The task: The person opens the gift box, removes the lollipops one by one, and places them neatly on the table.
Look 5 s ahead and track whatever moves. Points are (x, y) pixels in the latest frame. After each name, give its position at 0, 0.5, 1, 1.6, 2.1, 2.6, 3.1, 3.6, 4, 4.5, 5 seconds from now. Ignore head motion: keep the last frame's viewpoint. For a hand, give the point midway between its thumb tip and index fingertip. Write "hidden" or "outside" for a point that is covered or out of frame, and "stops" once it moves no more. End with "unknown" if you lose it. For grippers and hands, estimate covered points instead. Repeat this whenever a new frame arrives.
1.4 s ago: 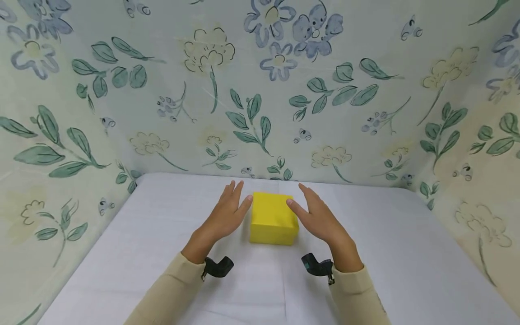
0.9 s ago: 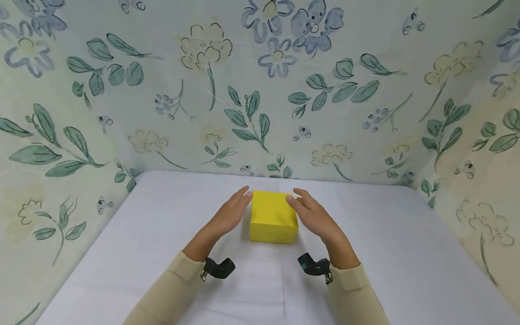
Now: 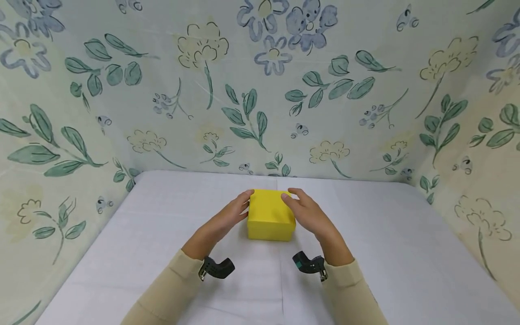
yellow box lid: (271, 208) (271, 204) (266, 196) (232, 188) (217, 195) (211, 197) (203, 201) (201, 206) stops
left hand: (256, 191) (255, 187) (247, 176) (216, 166) (199, 164) (190, 166) (179, 177) (177, 184) (177, 185) (192, 173) (228, 175)
right hand: (290, 192) (291, 189) (289, 181) (257, 171) (249, 171) (233, 185) (226, 194) (225, 197) (225, 198) (240, 182) (262, 180)

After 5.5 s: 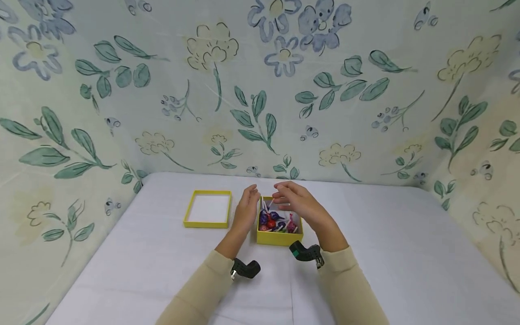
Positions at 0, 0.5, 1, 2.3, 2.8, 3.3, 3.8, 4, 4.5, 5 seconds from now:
purple lollipop: (281, 226) (281, 226) (281, 226) (283, 223) (282, 221) (286, 215) (294, 203) (301, 199) (311, 198) (316, 198)
left hand: (260, 188) (266, 199) stops
right hand: (280, 188) (284, 200) (284, 211) (286, 228) (285, 223) (288, 217) (296, 205) (301, 202) (312, 201) (319, 200)

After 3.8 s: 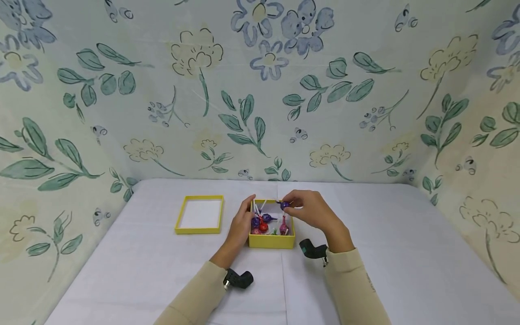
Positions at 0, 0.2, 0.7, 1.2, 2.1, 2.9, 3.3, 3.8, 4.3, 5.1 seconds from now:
purple lollipop: (284, 205) (291, 201) (301, 200) (306, 199) (312, 205) (309, 213) stops
right hand: (287, 207) (291, 204) (302, 202) (309, 202) (317, 205) (316, 212) (317, 212) (319, 212) (319, 213) (320, 204)

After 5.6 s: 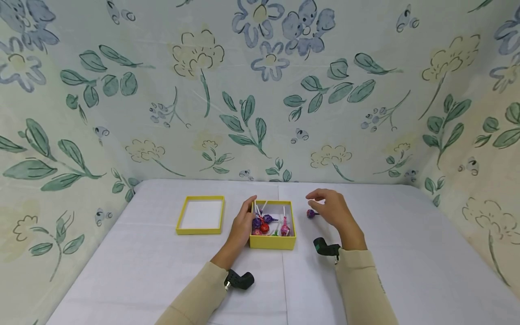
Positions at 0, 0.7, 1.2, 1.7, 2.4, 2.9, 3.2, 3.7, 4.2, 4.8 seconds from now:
right hand: (312, 201) (289, 204) (277, 211) (273, 217) stops

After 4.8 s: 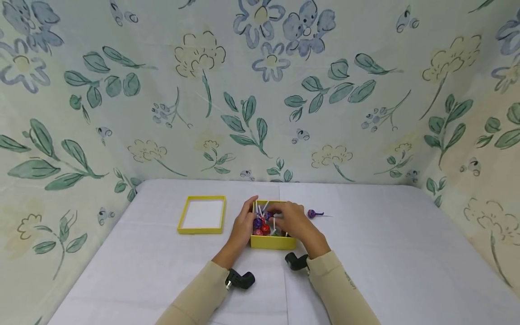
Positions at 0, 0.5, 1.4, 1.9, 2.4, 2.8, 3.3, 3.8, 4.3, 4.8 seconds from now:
purple lollipop: (268, 215) (268, 212) (277, 203) (286, 198) (301, 204) (311, 205) (315, 208) (315, 212) (316, 217) (314, 220)
right hand: (272, 217) (270, 212) (280, 204) (290, 200) (305, 206) (315, 206) (320, 210) (319, 213) (319, 219) (317, 222)

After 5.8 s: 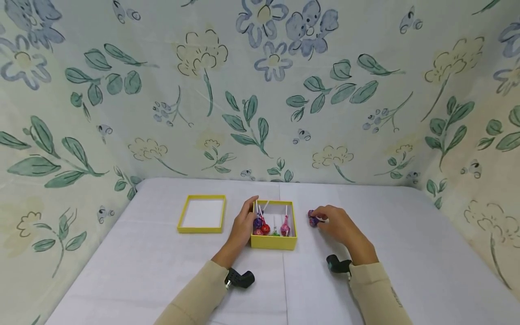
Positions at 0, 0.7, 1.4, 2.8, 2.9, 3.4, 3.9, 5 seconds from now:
right hand: (319, 221) (314, 216) (293, 202) (263, 220) (263, 220) (261, 224) (261, 223) (265, 218)

